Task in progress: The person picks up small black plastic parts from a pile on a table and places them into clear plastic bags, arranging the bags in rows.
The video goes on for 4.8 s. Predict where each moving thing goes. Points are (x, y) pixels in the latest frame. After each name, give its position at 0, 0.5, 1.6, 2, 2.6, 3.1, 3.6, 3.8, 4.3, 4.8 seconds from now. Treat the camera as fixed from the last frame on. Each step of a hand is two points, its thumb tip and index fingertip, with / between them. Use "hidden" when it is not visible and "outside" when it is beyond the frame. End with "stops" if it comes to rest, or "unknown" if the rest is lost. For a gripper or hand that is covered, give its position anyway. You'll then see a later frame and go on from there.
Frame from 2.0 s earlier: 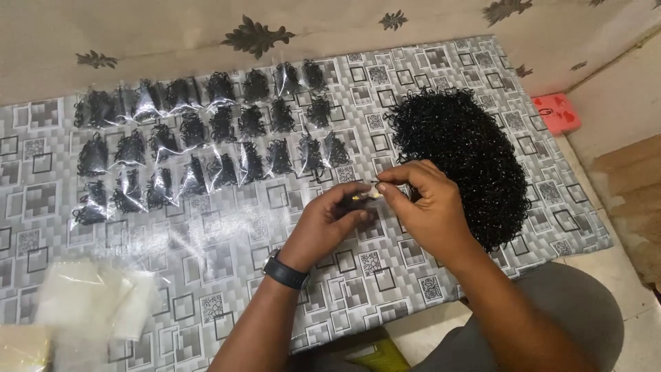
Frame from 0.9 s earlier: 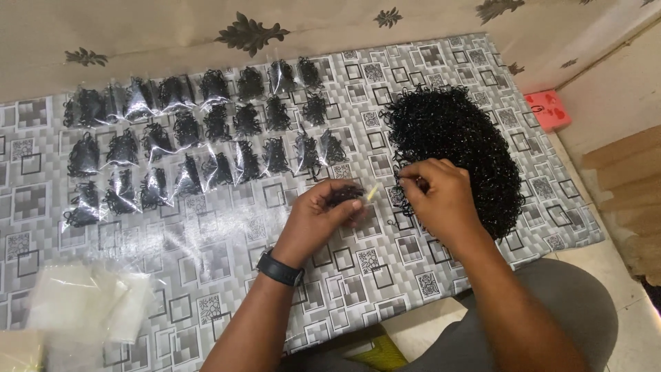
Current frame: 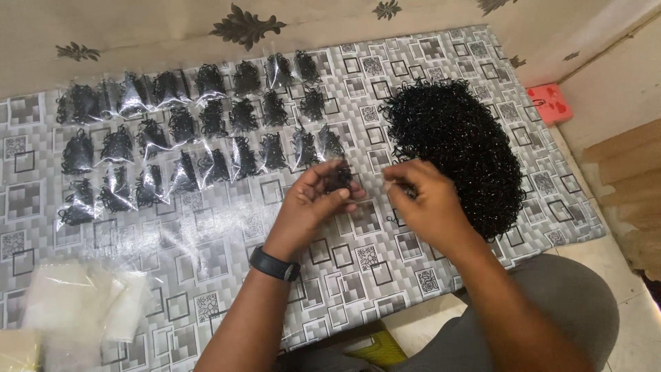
clear bag of black parts: (339, 180) (340, 181) (337, 173) (323, 168) (337, 172) (332, 170) (329, 171) (328, 171) (327, 175) (290, 113)
left hand: (347, 193)/(343, 161) (347, 189)/(342, 170) (340, 182)/(332, 167) (324, 173)/(321, 163) (336, 182)/(331, 168) (333, 182)/(328, 169) (327, 185)/(323, 171) (328, 185)/(321, 173) (328, 186)/(322, 173) (294, 131)/(286, 121)
right hand: (393, 189)/(383, 177) (359, 210)/(359, 199) (359, 208)/(358, 199) (360, 207)/(356, 199) (359, 206)/(356, 199) (358, 201)/(357, 194) stops

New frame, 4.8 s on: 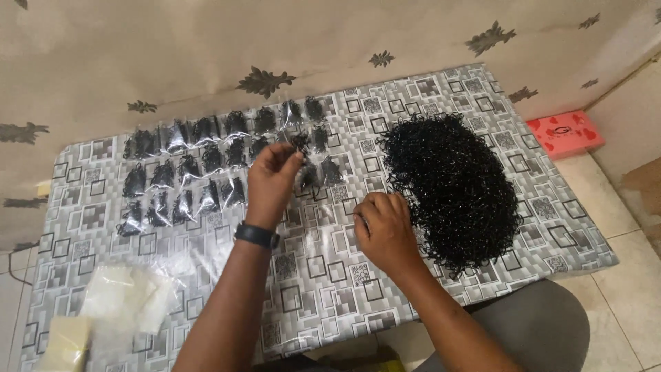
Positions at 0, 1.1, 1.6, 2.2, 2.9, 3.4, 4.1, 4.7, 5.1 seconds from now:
clear bag of black parts: (295, 144) (313, 134) stops
left hand: (299, 158)/(293, 150) (314, 145)/(300, 123) (297, 182)/(294, 162) (326, 170)/(312, 144) (311, 228)/(299, 202) (332, 184)/(324, 153) (330, 179)/(312, 158) (306, 213)/(295, 194) (300, 211)/(292, 196)

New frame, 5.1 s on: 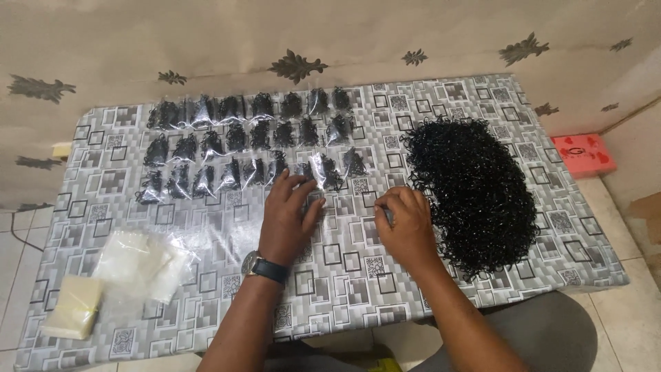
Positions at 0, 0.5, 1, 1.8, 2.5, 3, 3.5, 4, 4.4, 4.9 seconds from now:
clear bag of black parts: (279, 163) (279, 163) (279, 163) (279, 163) (279, 163) (279, 163) (279, 163) (283, 172) (283, 181) (295, 187)
left hand: (322, 199)/(315, 183) (317, 195)/(308, 181) (313, 195)/(307, 182) (311, 193)/(307, 181) (309, 194)/(309, 182) (294, 193)/(293, 179) (299, 192)/(294, 178) (285, 189)/(290, 176) (271, 192)/(272, 177) (285, 198)/(288, 186)

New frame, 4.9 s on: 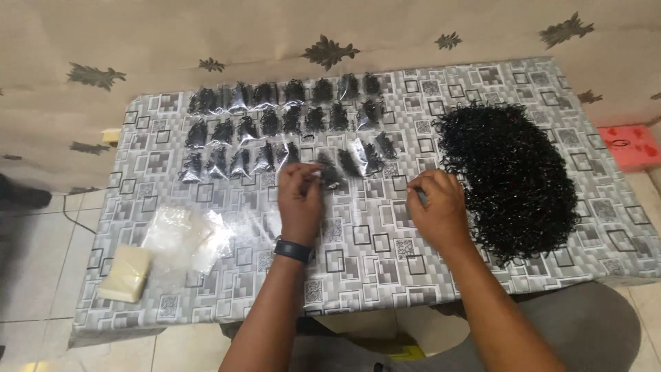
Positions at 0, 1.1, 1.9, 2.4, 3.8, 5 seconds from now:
clear bag of black parts: (327, 170) (317, 166) (312, 147) stops
clear bag of black parts: (349, 163) (349, 163) (353, 164) (316, 147) (327, 149) (327, 149)
clear bag of black parts: (369, 157) (369, 157) (369, 150) (342, 146) stops
clear bag of black parts: (385, 146) (385, 146) (384, 145) (365, 144) stops
left hand: (317, 181)/(321, 169) (307, 179)/(310, 168) (319, 173)/(324, 163) (328, 176)/(332, 163) (333, 175)/(340, 157) (334, 171)/(343, 163)
right hand: (411, 192)/(411, 191) (363, 202)/(358, 198) (376, 183)/(373, 160) (343, 173)/(345, 149) (358, 175)/(363, 151) (373, 118)/(371, 118)

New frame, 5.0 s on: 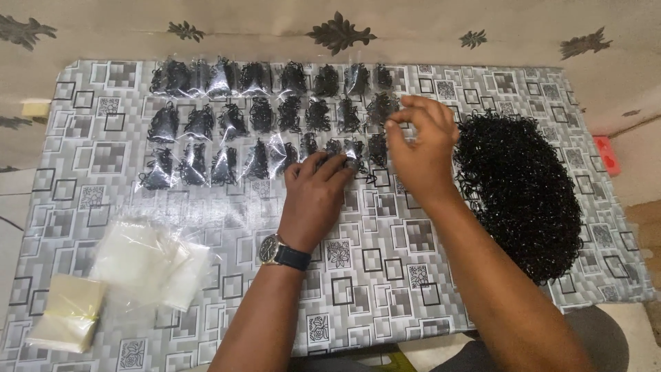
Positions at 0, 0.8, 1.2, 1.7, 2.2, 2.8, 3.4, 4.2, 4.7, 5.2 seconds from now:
left hand: (340, 182)/(351, 174) (389, 220)/(395, 215) (423, 243)/(428, 232) (356, 218)/(343, 187) (348, 237)/(335, 198) (177, 294)/(172, 279) (202, 293)/(200, 276) (211, 299)/(211, 281) (208, 290)/(215, 279) (213, 299)/(214, 283)
right hand: (394, 125)/(393, 126) (423, 262)/(424, 238) (424, 266)/(430, 231) (420, 256)/(430, 232) (423, 257)/(439, 232) (428, 263)/(435, 231) (427, 259)/(436, 234) (425, 260)/(424, 234) (421, 261)/(423, 243) outside

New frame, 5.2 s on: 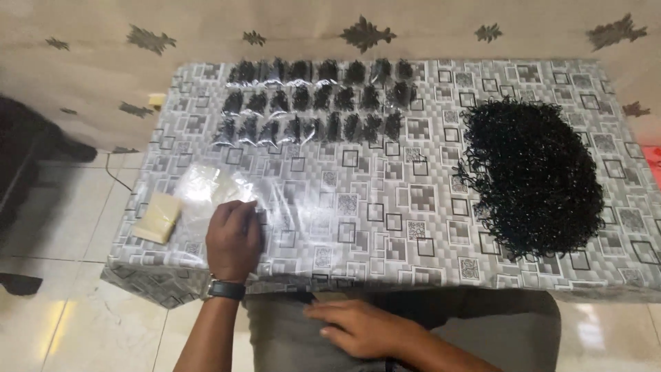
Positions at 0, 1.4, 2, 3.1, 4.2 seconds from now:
empty clear plastic bag: hidden hidden (382, 177) (400, 160) (397, 169)
left hand: (252, 213)/(254, 202) (253, 212)/(256, 202) (380, 180)/(385, 167) (394, 165)/(395, 148) (395, 185)/(397, 155)
right hand: (324, 332)/(306, 314) (322, 309)/(312, 294) (386, 187)/(385, 180) (396, 162)/(396, 169) (405, 174)/(397, 169)

